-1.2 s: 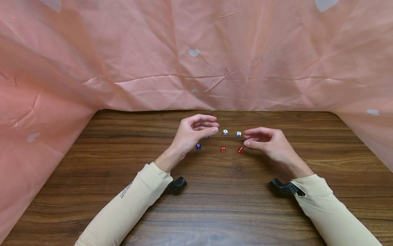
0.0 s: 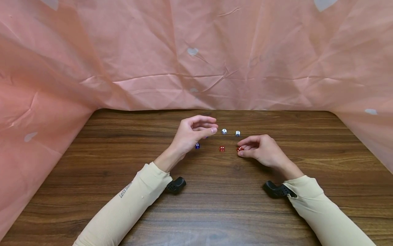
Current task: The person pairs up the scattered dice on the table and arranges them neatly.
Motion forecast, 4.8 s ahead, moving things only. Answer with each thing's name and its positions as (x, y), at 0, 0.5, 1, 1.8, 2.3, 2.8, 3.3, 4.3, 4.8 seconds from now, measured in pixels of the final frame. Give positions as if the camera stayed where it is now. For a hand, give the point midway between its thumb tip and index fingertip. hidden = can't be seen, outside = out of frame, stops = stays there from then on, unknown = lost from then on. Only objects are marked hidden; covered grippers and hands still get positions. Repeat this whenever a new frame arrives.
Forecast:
red die: (239, 149) (240, 149) (240, 150) (237, 159) (236, 164) (235, 168) (234, 172) stops
left hand: (220, 125) (220, 126) (219, 125) (219, 126) (219, 126) (220, 127) (222, 130) (224, 140) (225, 142)
right hand: (241, 150) (241, 151) (241, 151) (238, 160) (237, 165) (235, 169) (234, 174) stops

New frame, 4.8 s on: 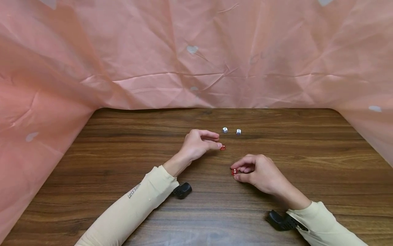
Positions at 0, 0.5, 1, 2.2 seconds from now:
left hand: (225, 141) (226, 145) (228, 147) (228, 151)

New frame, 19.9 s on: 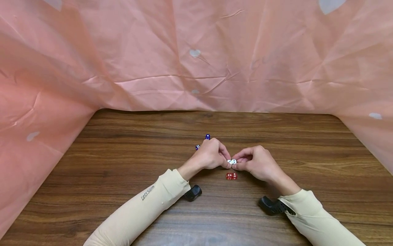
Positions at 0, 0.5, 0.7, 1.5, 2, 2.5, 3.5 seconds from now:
right hand: (236, 163) (235, 164) (235, 164) (234, 164) (234, 164) (237, 160) (217, 130)

